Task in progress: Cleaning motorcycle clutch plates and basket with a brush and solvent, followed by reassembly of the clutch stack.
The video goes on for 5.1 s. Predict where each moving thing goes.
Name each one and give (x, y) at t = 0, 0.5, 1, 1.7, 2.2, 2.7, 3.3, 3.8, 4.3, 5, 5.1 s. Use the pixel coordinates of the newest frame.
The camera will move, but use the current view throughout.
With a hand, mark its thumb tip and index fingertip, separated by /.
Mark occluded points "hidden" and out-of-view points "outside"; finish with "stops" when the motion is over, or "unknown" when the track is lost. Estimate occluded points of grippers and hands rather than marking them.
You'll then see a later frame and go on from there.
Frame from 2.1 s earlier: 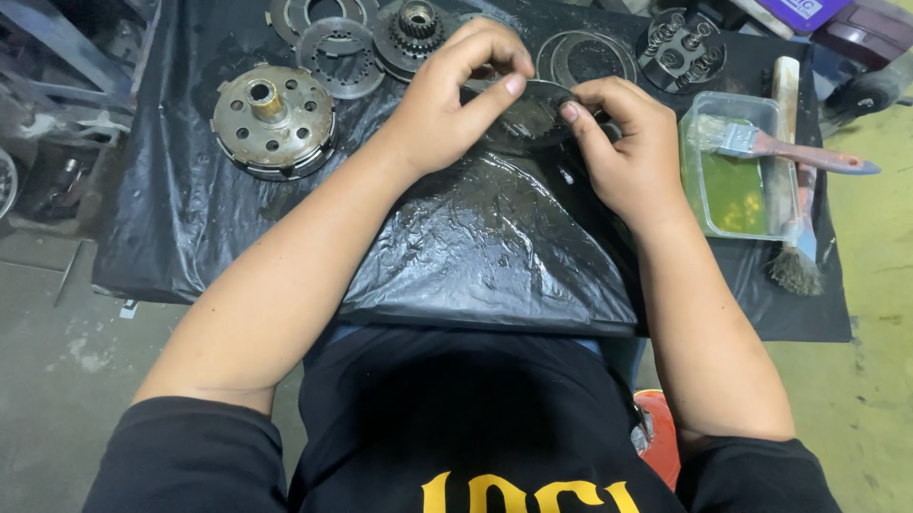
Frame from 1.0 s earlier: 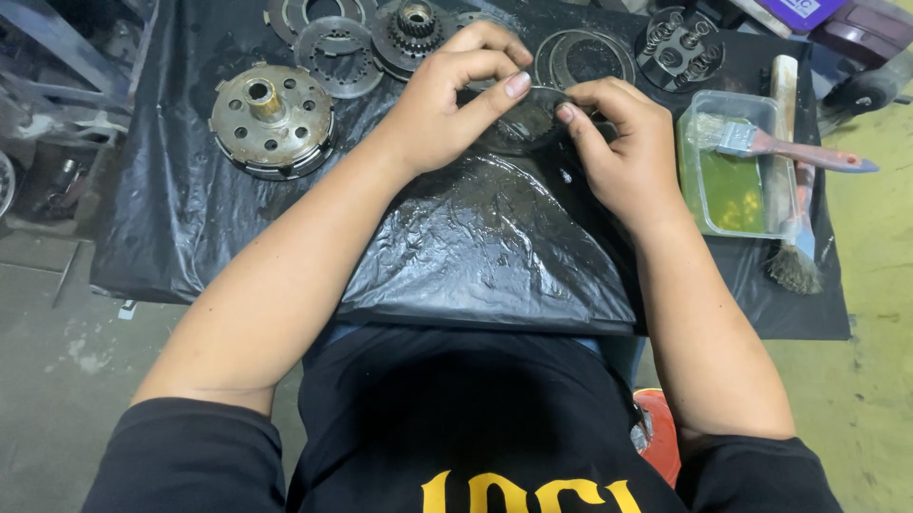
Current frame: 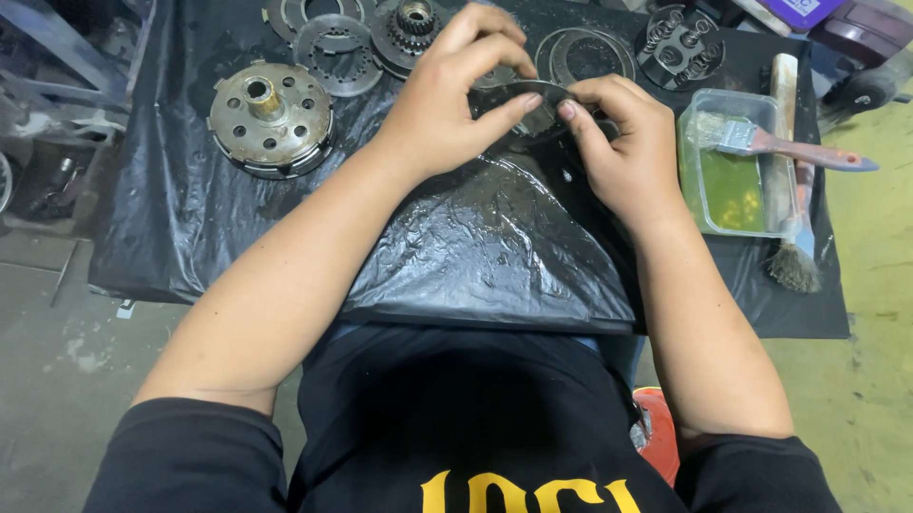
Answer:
dark ring-shaped clutch plate: (521, 115) (531, 112) (578, 80) (547, 88) (426, 15) (407, 16) (418, 16) (428, 27) hidden hidden hidden
left hand: (537, 96)/(527, 78) (520, 67)/(527, 65) (527, 99)/(520, 97) (524, 76)/(525, 67) outside/(365, 5) outside (464, 51)/outside (453, 70)/outside (492, 51)/outside (472, 30)/outside (470, 28)/outside
right hand: (565, 104)/(564, 103) (573, 98)/(570, 101) (626, 68)/(623, 71) (599, 82)/(595, 71) (603, 80)/(601, 61) (594, 88)/(593, 76) (594, 89)/(589, 80) (593, 89)/(590, 78) (693, 34)/outside (657, 70)/outside (660, 65)/outside

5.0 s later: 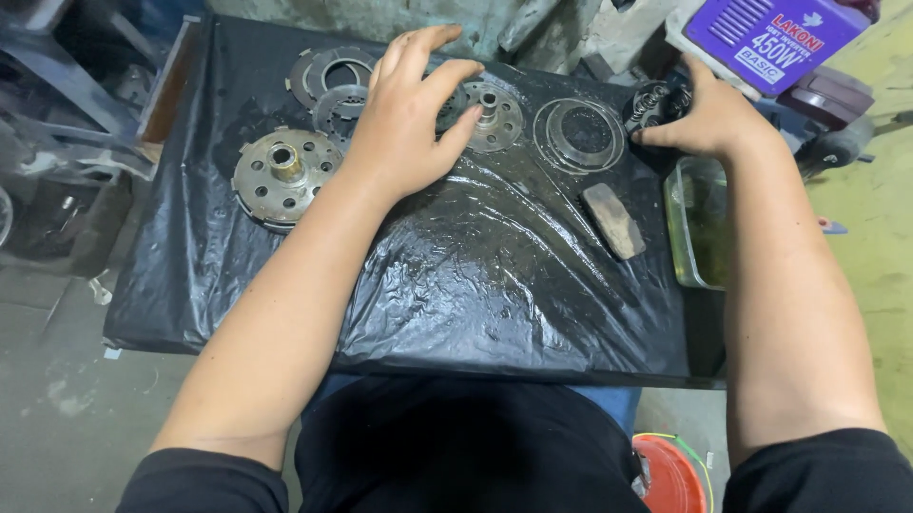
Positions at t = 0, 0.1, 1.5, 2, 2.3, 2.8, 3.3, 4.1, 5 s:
silver clutch hub with round holes: (666, 117) (666, 115) (526, 237) (527, 237) (527, 237) (526, 239) (533, 202) (531, 186) (517, 171)
left hand: (477, 109)/(478, 71) (475, 108)/(476, 72) (469, 105)/(476, 84) (473, 105)/(479, 86) (474, 108)/(480, 87) (474, 108)/(480, 88) (502, 162)/(516, 90) (521, 245)/(555, 127) (509, 237)/(523, 123)
right hand: (642, 139)/(689, 50) (644, 136)/(694, 47) (516, 285)/(528, 172) (568, 238)/(564, 212) (571, 237)/(565, 213) (515, 289)/(497, 191) (522, 239)/(523, 148) (592, 181)/(628, 99) (553, 223)/(566, 160)

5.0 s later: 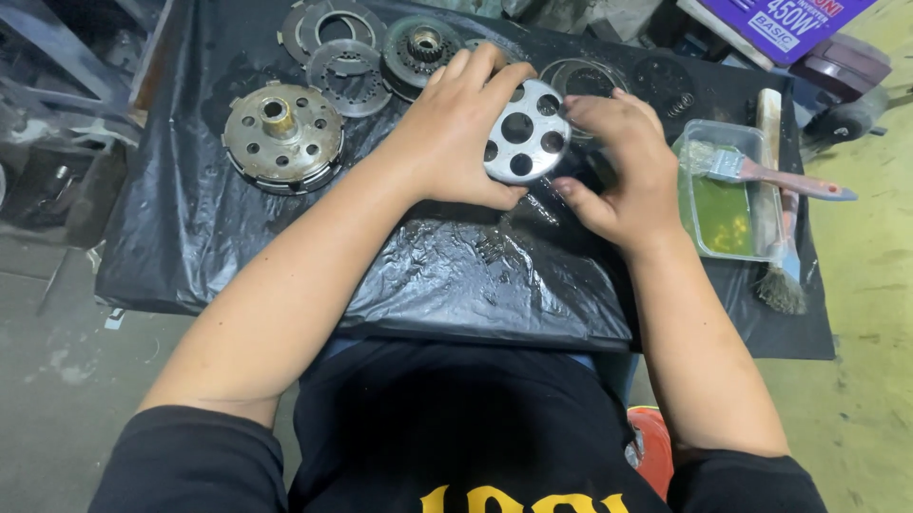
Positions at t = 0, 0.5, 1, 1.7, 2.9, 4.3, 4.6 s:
silver clutch hub with round holes: (522, 131) (522, 128) (536, 128) (509, 79) (498, 58) (504, 66) (504, 69)
left hand: (513, 199)/(530, 78) (518, 196)/(529, 73) (529, 185)/(546, 60) (541, 145)/(496, 12) (530, 124)/outside (535, 131)/(487, 3) (531, 130)/(487, 9)
right hand: (559, 181)/(574, 115) (629, 141)/(602, 105) (569, 148)/(581, 118) (693, 89)/(697, 70) (601, 204)/(622, 131) (566, 201)/(584, 176) (533, 180)/(538, 142)

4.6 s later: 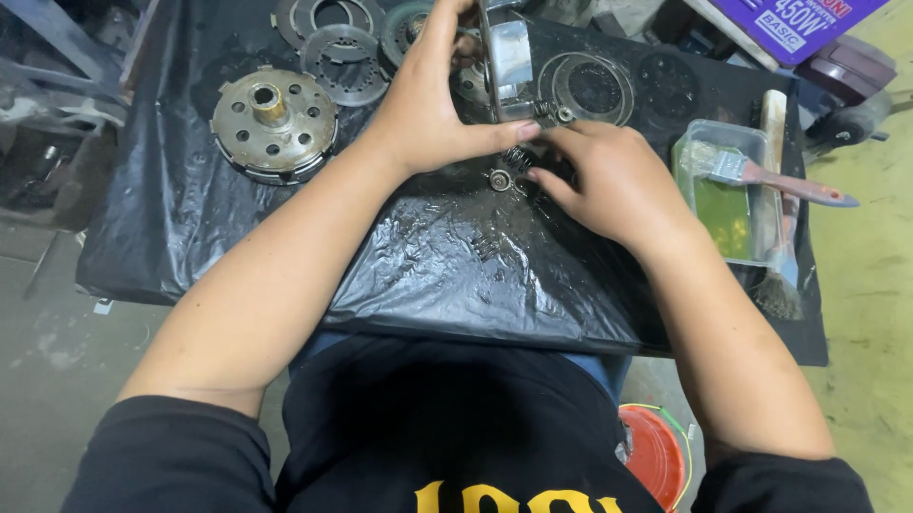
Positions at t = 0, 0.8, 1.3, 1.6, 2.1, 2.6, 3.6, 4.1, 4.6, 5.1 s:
silver clutch hub with round holes: (506, 61) (499, 50) (500, 49) (495, 42) (496, 43) (496, 43) (542, 108) (609, 60) (609, 80) (614, 74)
dark coil spring: (565, 182) (545, 190) (550, 191) hidden hidden hidden hidden hidden hidden hidden
left hand: (533, 126)/outside (524, 114)/outside (525, 115)/outside (522, 109)/outside (521, 108)/outside (523, 101)/(481, 9) (545, 182)/(543, 39) (543, 116)/outside (529, 140)/(545, 78) (514, 124)/(539, 79)
right hand: (533, 177)/(540, 138) (642, 169)/(658, 140) (543, 214)/(536, 171) (628, 163)/(646, 158) (529, 122)/(531, 111) (522, 217)/(517, 177) (542, 163)/(566, 66) (576, 97)/(635, 3) (580, 111)/(633, 44) (582, 132)/(567, 114)

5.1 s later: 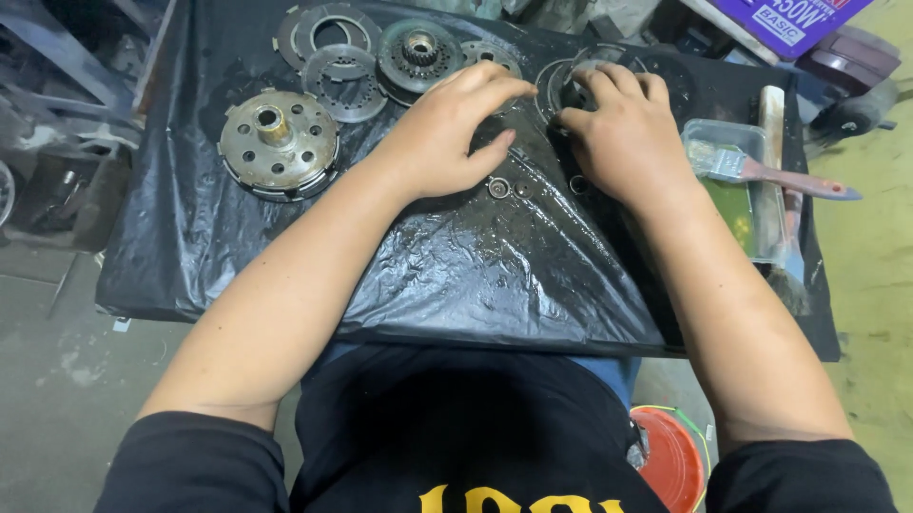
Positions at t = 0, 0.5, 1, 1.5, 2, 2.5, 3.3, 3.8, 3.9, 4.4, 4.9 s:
small round bearing: (557, 124) (554, 129) (550, 134) (542, 136) (541, 142) (534, 129) (533, 135) (526, 126) (526, 122) (524, 119) (522, 114)
left hand: (511, 136)/(533, 92) (511, 134)/(533, 91) (527, 137)/(546, 100) (527, 135)/(537, 120) (536, 148)/(536, 139) (529, 149)/(537, 118) (529, 155)/(537, 126) (521, 142)/(539, 117) (520, 140)/(537, 114) (519, 128)/(533, 106) (518, 125)/(529, 103)
right hand: (580, 138)/(564, 122) (584, 138)/(582, 111) (558, 149)/(557, 125) (541, 150)/(548, 128) (537, 153)/(548, 144) (548, 147)/(553, 130) (546, 154)/(554, 129) (538, 159)/(543, 135) (537, 161)/(543, 135) (536, 163)/(538, 139) (535, 170)/(534, 141)

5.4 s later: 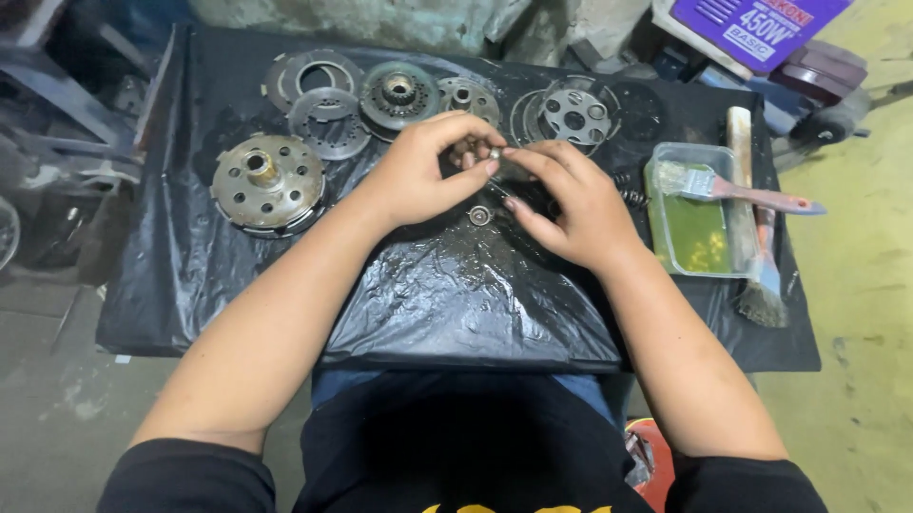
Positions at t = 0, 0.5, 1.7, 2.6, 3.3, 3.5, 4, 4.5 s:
grey sharpening stone: hidden hidden hidden hidden (627, 260) (627, 260) (611, 210) (590, 147)
right hand: (508, 200)/(509, 155) (509, 198)/(510, 154) (515, 194)/(517, 148) (522, 187)/(516, 156) (627, 148)/(618, 131) (609, 226)/(652, 210) (565, 231)/(572, 196) (584, 142)/(578, 98)

